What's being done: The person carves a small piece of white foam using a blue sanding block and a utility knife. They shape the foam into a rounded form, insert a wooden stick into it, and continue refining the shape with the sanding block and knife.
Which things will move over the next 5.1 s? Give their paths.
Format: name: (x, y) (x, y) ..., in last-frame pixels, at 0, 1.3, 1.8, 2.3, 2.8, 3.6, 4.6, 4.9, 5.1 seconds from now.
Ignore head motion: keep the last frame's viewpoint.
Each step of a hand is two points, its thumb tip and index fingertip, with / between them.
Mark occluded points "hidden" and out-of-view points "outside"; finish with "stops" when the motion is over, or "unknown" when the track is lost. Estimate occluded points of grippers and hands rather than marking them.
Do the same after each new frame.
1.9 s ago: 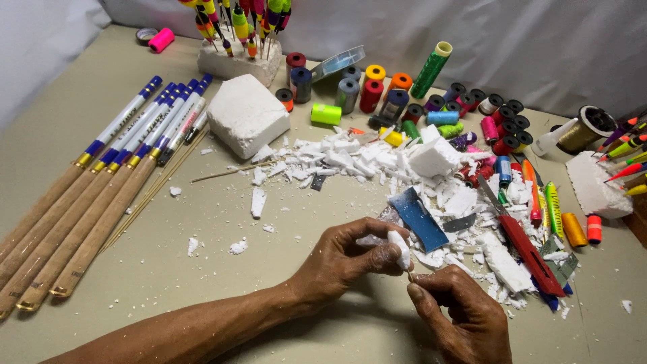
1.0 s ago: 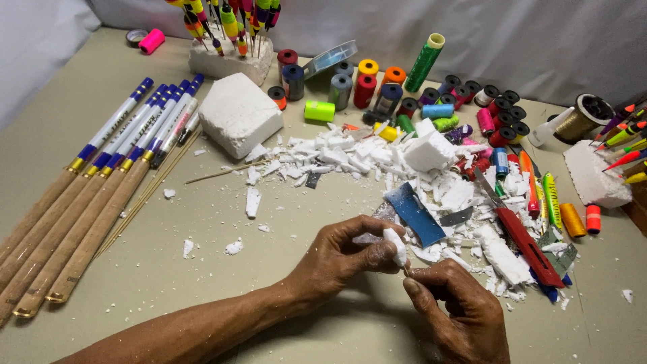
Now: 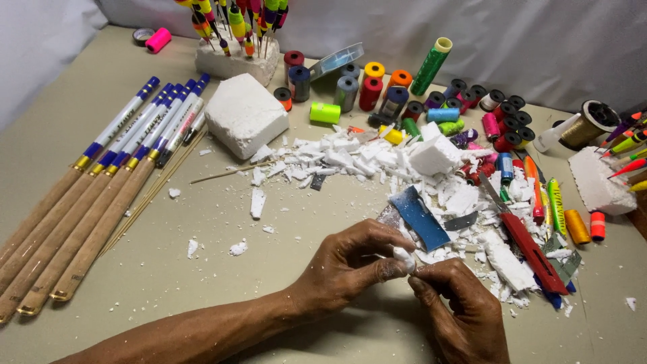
left hand: (403, 270)/(409, 249) (401, 270)/(411, 254) (400, 267)/(409, 253) (403, 273)/(413, 256) (404, 274)/(416, 254) (403, 271)/(414, 255) (384, 240)/(404, 243) (391, 247)/(403, 248) (387, 243)/(396, 245)
right hand: (412, 283)/(412, 277) (416, 297)/(412, 283) (415, 304)/(411, 306) (417, 303)/(413, 305) (417, 300)/(413, 301) (409, 290)/(414, 287) (414, 286)/(414, 281) (414, 288)/(414, 283) (410, 292)/(409, 286)

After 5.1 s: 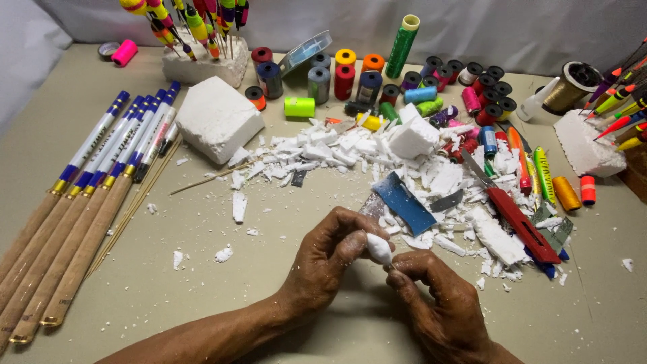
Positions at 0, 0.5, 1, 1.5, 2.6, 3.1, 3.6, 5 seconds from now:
white foam float body on a wooden stick: (378, 249) (380, 244) (383, 242) (385, 245) (404, 240) (420, 262) (390, 244) (395, 244)
blue sanding sheet: (403, 203) (403, 203) (403, 203) (403, 203) (403, 203) (403, 203) (403, 203) (410, 222)
left hand: (362, 233)/(373, 233) (367, 229)/(379, 228) (370, 225)/(384, 231) (370, 230)/(385, 232) (386, 245)/(389, 225) (401, 268)/(401, 258) (392, 255)/(394, 234) (399, 255)/(400, 243)
right hand: (396, 278)/(394, 273) (399, 276)/(391, 278) (398, 278)/(400, 284) (400, 280)/(398, 281) (423, 261)/(423, 271) (439, 254)/(436, 255) (458, 222)/(455, 224) (438, 245)/(427, 220)

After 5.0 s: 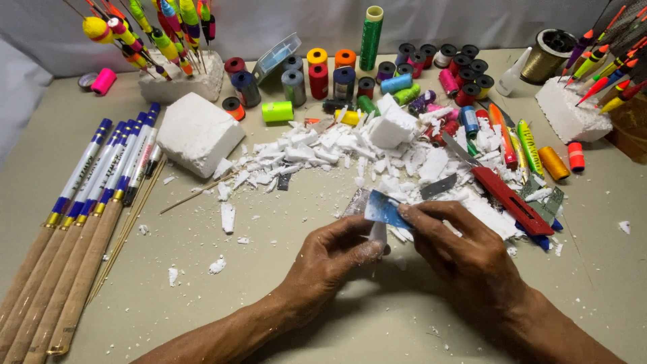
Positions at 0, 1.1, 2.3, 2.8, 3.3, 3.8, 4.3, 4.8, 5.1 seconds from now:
white foam float body on a wooden stick: (378, 236) hidden (378, 243) (377, 250) (375, 258) (370, 257) (371, 248) (372, 237) (364, 229)
blue sanding sheet: (392, 211) (386, 231) (409, 208) (402, 227) (402, 241) (405, 243) (419, 231) (414, 189) (410, 245)
left hand: (381, 246)/(384, 233) (383, 255)/(385, 228) (374, 246)/(386, 225) (371, 247)/(388, 228) (365, 241)/(386, 239) (361, 239)/(382, 237) (359, 244)/(386, 234) (371, 247)/(378, 218) (365, 237)/(372, 211)
right hand: (420, 231)/(404, 208) (412, 241)/(392, 221) (426, 233)/(412, 208) (419, 236)/(395, 219) (418, 248)/(390, 230) (414, 246)/(397, 232) (425, 243)/(405, 223) (433, 214)/(420, 183) (445, 197)/(438, 170)

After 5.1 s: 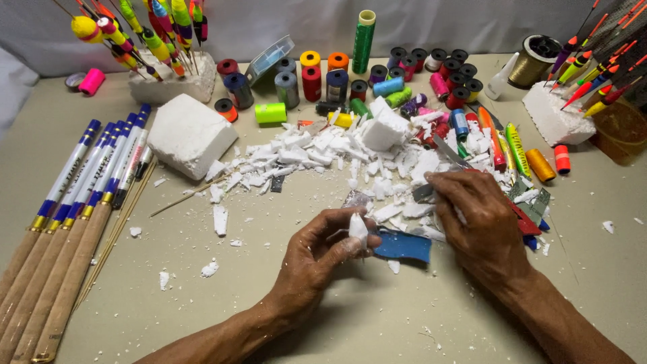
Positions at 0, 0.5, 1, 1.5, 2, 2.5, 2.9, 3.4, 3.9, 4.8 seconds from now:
white foam float body on a wooden stick: (358, 231) (365, 231) (365, 242) (365, 245) (371, 244) (370, 242) (370, 245) stops
small gray-green sandpaper strip: (425, 192) (426, 192) (374, 228) (379, 231) (380, 221) (378, 222) (377, 226) (374, 227) (379, 234) (383, 221)
left hand: (359, 238)/(366, 213) (369, 247)/(374, 216) (373, 252)/(376, 227) (377, 254)/(378, 228) (378, 257)/(379, 236) (376, 253)/(381, 233) (376, 255)/(381, 237) (376, 254)/(379, 233) (379, 258)/(380, 232) (381, 261)/(376, 232)
right hand: (436, 198)/(430, 173) (433, 207)/(428, 190) (395, 254)/(380, 233) (392, 251)/(375, 230) (410, 240)/(388, 220) (407, 246)/(386, 221) (397, 248)/(382, 226) (394, 249)/(379, 229) (400, 259)/(376, 234) (403, 240)/(391, 218)

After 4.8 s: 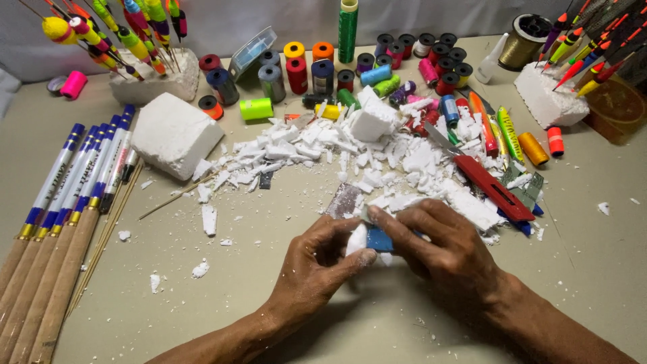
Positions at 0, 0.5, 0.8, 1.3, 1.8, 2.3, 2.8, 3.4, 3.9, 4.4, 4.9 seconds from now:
small gray-green sandpaper strip: (367, 214) (365, 213) (358, 228) (365, 229) (370, 216) (372, 215) (372, 217) (367, 228) (368, 229) (367, 228) (373, 226)
left hand: (370, 254)/(365, 225) (370, 252)/(364, 225) (368, 251)/(366, 227) (369, 252)/(368, 223) (364, 249)/(371, 220) (358, 241)/(375, 224) (345, 234)/(367, 225) (345, 231)/(372, 222) (345, 230)/(370, 216) (346, 232)/(368, 212) (345, 234)/(368, 210)
right hand: (390, 232)/(376, 210) (387, 232)/(368, 210) (382, 247)/(363, 223) (386, 255)/(362, 228) (396, 241)/(374, 215) (401, 240)/(377, 213) (399, 239)/(378, 213) (392, 252)/(366, 228) (386, 251)/(369, 231) (389, 253)/(367, 230) (394, 247)/(371, 227)

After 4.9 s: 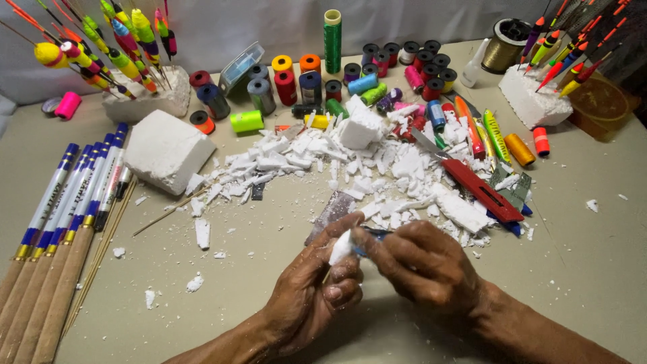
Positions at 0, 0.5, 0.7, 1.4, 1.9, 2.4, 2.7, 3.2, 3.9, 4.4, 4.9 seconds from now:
white foam float body on a wooden stick: (342, 248) (345, 246) (348, 243) (335, 219) (341, 225) (339, 229) (339, 229) (338, 229) (343, 231) stops
small gray-green sandpaper strip: (359, 234) (382, 192) (391, 182) (377, 211) stops
left hand: (335, 242)/(358, 217) (332, 239)/(362, 216) (335, 244)/(363, 220) (329, 226)/(333, 215) (343, 237)/(341, 216) (341, 239)/(339, 221) (341, 240)/(339, 223) (341, 241)/(335, 221) (319, 228)/(341, 218) (324, 234)/(337, 223) (330, 244)/(342, 222)
right hand: (381, 253)/(358, 234) (402, 213)/(388, 190) (406, 205)/(395, 177) (373, 246)/(366, 226) (374, 240)/(373, 230) (374, 245)/(371, 235) (373, 245)/(368, 237) (376, 244)/(370, 235) (376, 241)/(371, 244) (372, 245)/(365, 252) (368, 246)/(367, 264)

